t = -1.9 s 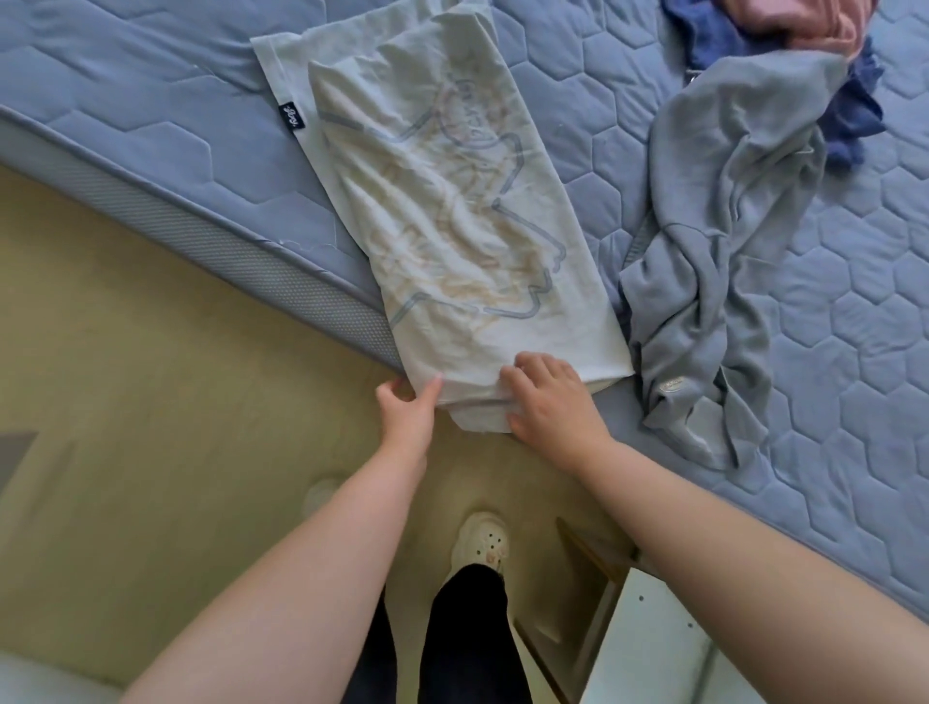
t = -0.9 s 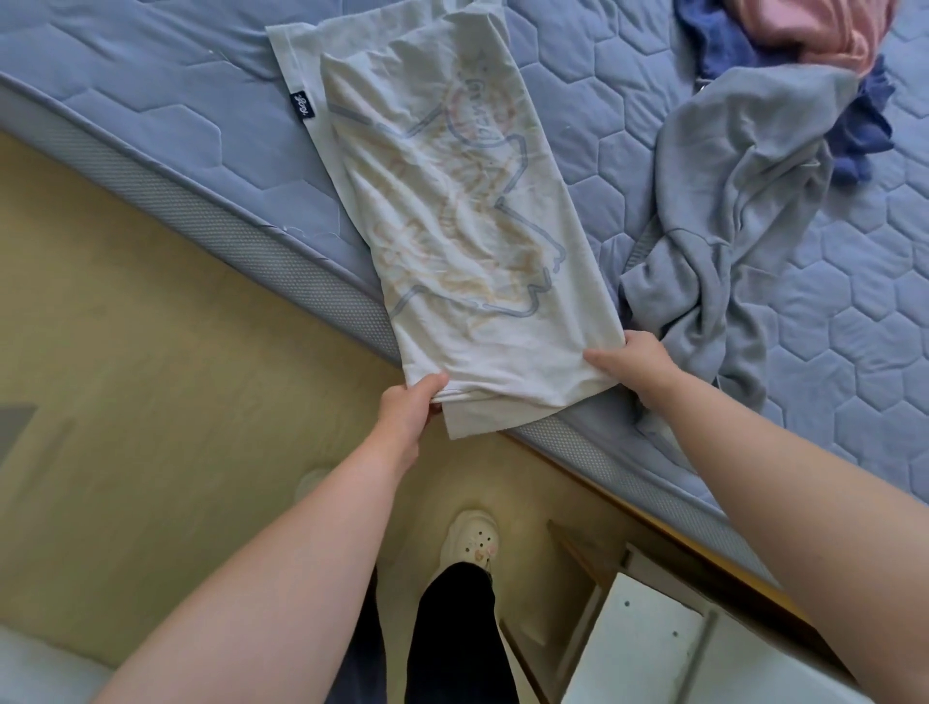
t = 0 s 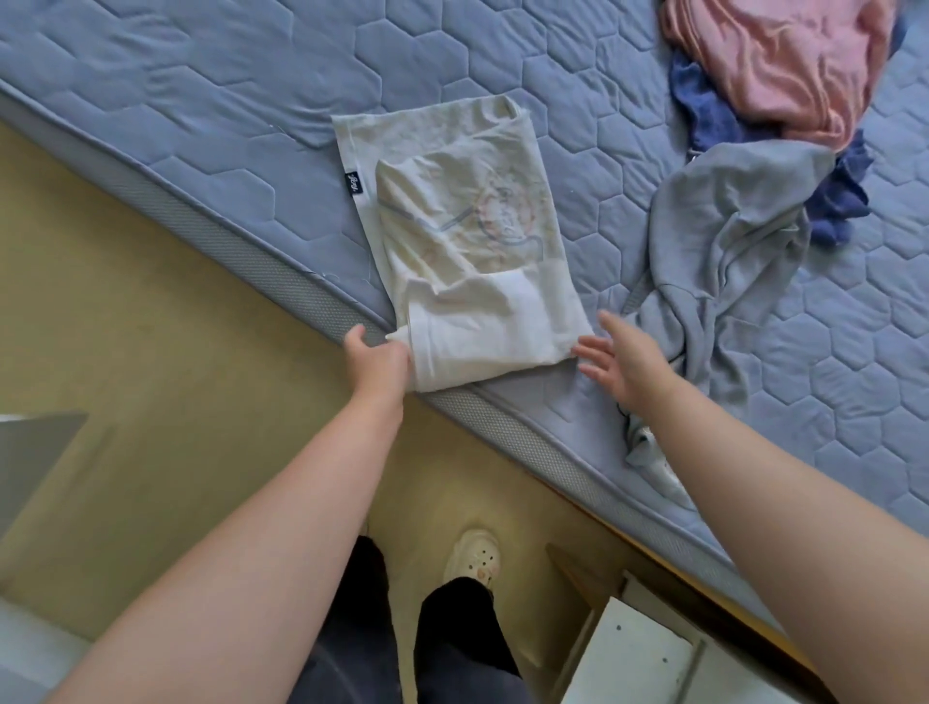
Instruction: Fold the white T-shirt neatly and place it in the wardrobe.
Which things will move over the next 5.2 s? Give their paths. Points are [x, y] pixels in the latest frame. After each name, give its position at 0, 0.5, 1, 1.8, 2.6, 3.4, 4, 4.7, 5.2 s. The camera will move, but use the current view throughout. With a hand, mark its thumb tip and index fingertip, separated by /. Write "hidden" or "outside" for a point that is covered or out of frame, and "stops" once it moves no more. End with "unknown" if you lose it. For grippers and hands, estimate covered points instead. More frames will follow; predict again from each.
white T-shirt: [464, 247] [463, 244] [465, 242] [466, 241] [485, 296] [473, 273] [489, 273] [517, 290] [665, 236]
left hand: [398, 354]/[368, 326] [450, 291]/[432, 258] [421, 274]/[424, 251] [461, 380]/[467, 310] [426, 311]/[437, 309] [403, 263]/[390, 222] [443, 292]/[440, 296] [483, 275]/[452, 281] [627, 168]/[626, 173]
right hand: [595, 312]/[588, 319] [541, 282]/[539, 253] [542, 250]/[538, 232] [531, 365]/[509, 303] [568, 310]/[566, 310] [545, 266]/[560, 235] [560, 244]/[565, 241] [510, 326]/[510, 324] [719, 284]/[702, 276]

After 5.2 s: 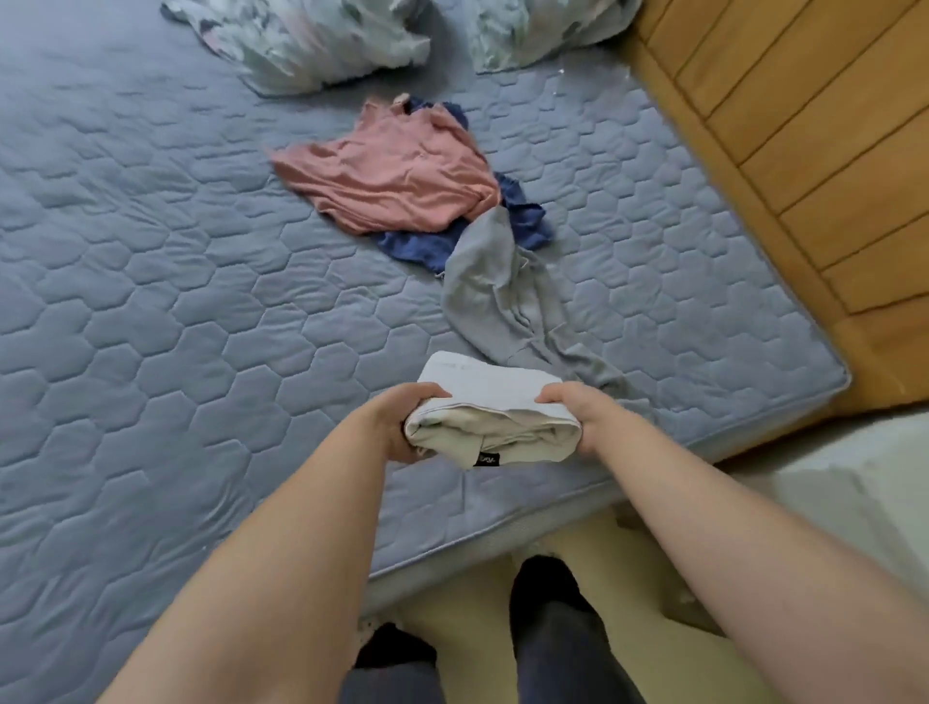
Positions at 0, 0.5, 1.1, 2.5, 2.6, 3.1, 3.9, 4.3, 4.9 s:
white T-shirt: [493, 409] outside hidden hidden hidden hidden hidden hidden hidden
left hand: [445, 403]/[448, 409] outside unknown
right hand: [537, 404]/[527, 406] outside unknown

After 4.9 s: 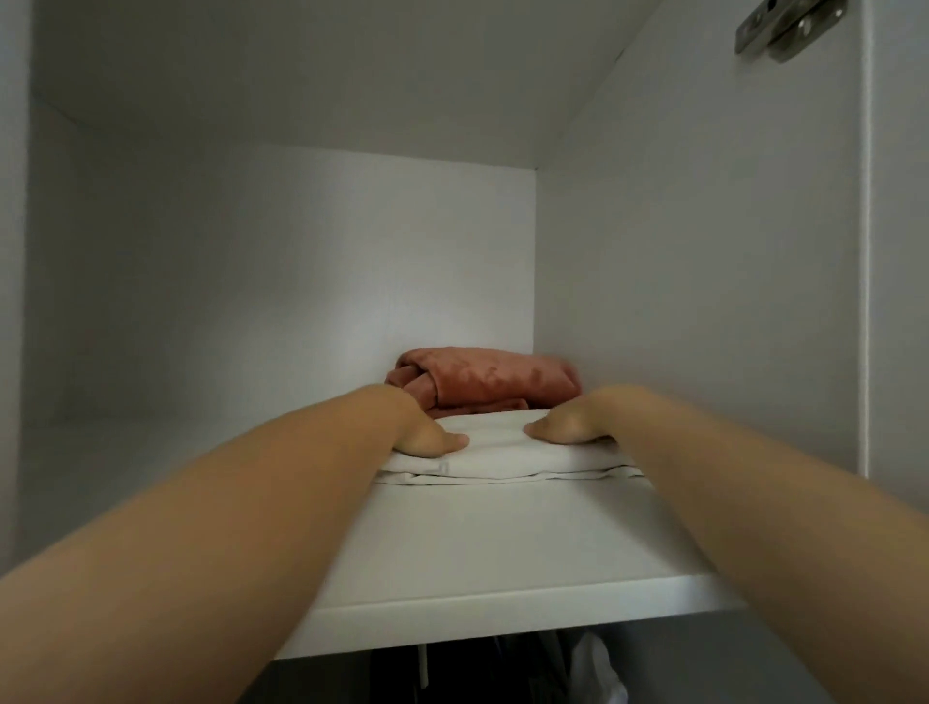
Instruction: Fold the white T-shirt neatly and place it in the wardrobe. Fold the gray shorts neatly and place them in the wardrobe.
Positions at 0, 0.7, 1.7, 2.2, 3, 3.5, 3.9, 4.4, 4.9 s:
left hand: [465, 441]/[424, 411] [451, 434]/[424, 421] [353, 395]/[334, 343] unknown
right hand: [532, 430]/[559, 421] [519, 406]/[538, 405] [444, 388]/[452, 360] unknown

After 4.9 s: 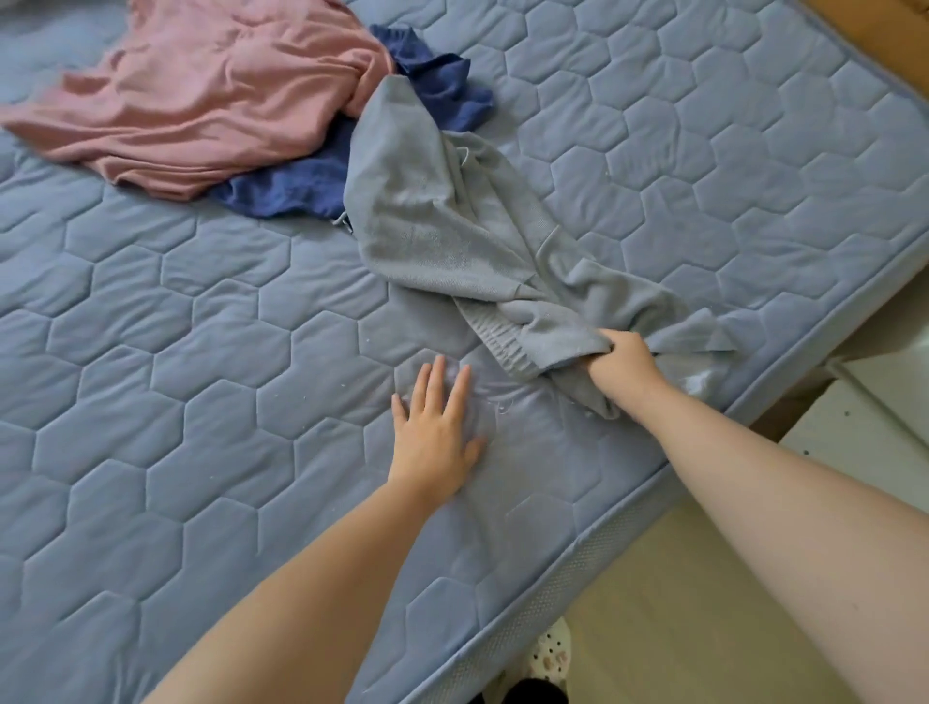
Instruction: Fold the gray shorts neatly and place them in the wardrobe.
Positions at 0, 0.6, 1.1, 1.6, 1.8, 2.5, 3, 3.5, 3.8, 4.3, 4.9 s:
gray shorts: [501, 261] [673, 385] [683, 378] [563, 194] [603, 304] [537, 325] [601, 275] [576, 281] [582, 249] [585, 246] [654, 266]
left hand: [485, 430]/[465, 360] [553, 322]/[558, 336] [563, 262]/[605, 257] outside [577, 143]/[585, 97] [524, 343]/[493, 312] [576, 363]/[571, 346] [522, 352]/[533, 346] [519, 351]/[498, 339] [549, 411]/[548, 420] [544, 468]/[555, 448]
right hand: [587, 356]/[570, 354] [742, 352]/[721, 347] [698, 306]/[670, 288] outside [773, 270]/[767, 270] [584, 271]/[582, 253] [730, 200]/[727, 172] [606, 165]/[608, 176] [670, 135]/[678, 103] [687, 245]/[702, 198] [871, 317]/[895, 285]

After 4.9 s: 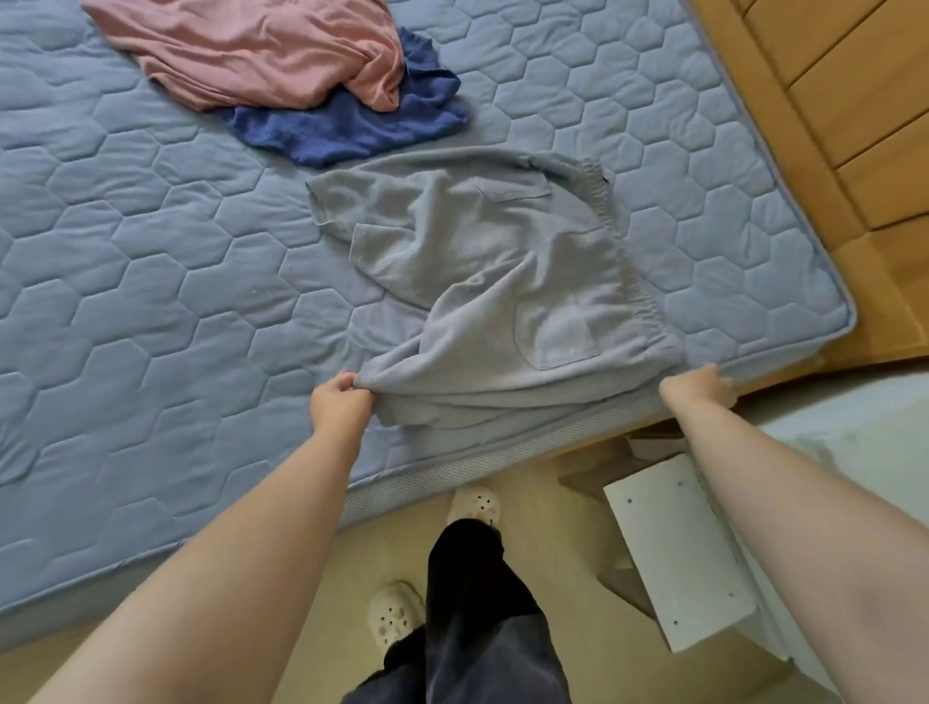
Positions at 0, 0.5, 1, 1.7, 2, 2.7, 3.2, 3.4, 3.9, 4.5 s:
gray shorts: [501, 283] [492, 293] [496, 290] [499, 295] [477, 300] [490, 284] [494, 283] [482, 290] [461, 314] [480, 292]
left hand: [366, 405]/[375, 390] [408, 456]/[427, 453] [409, 431]/[416, 419] [421, 396]/[426, 391] [359, 440]/[360, 439] [453, 388]/[424, 327] [352, 336]/[371, 323] [342, 334]/[365, 321] [305, 365]/[317, 345] [367, 325]/[379, 308]
right hand: [674, 391]/[707, 375] [500, 407]/[492, 403] [501, 403]/[503, 404] [522, 425]/[515, 401] [454, 434]/[460, 414] [499, 373]/[488, 381] [580, 447]/[581, 427] [568, 474]/[565, 456] [399, 528]/[413, 505] [453, 325]/[460, 301]

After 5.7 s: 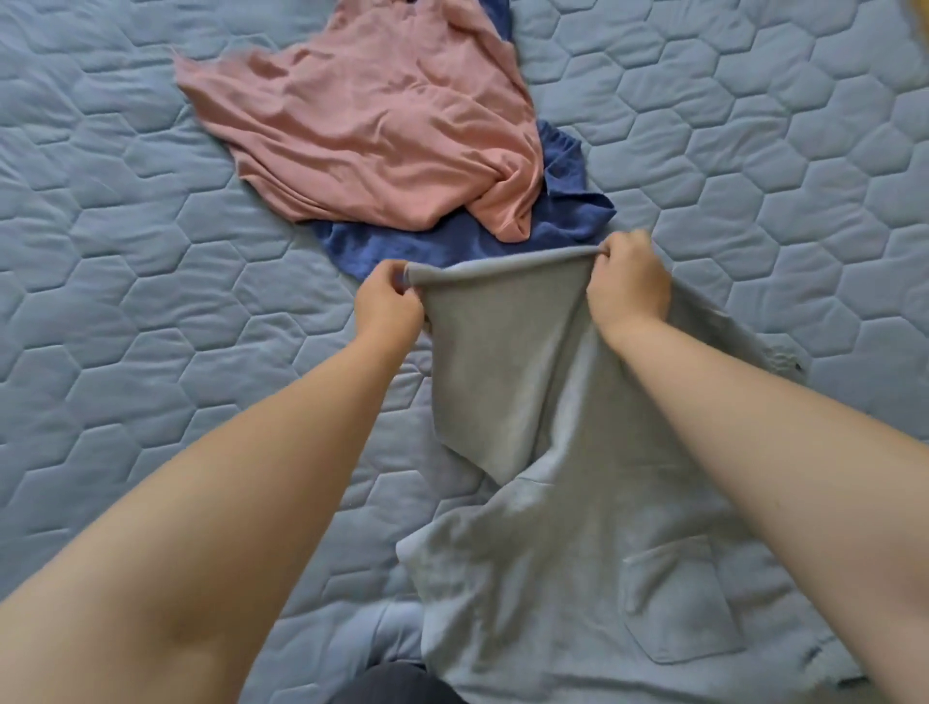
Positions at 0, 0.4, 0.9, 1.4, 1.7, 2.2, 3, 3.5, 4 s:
gray shorts: [595, 472] [589, 476] [582, 501] [579, 475] [586, 470] [582, 464] [580, 461] [608, 516] [760, 610]
left hand: [412, 295]/[418, 272] [475, 405]/[464, 401] [406, 449]/[407, 457] [466, 330]/[462, 335] [425, 322]/[422, 308] [620, 402]/[633, 342] [588, 327]/[593, 271] [515, 369]/[511, 356] [731, 382]/[745, 350]
right hand: [608, 254]/[608, 245] [548, 383]/[559, 350] [561, 420]/[566, 372] [557, 324]/[560, 285] [574, 303]/[593, 270] [748, 341]/[791, 354] [764, 349]/[757, 320] [834, 390]/[819, 373] outside

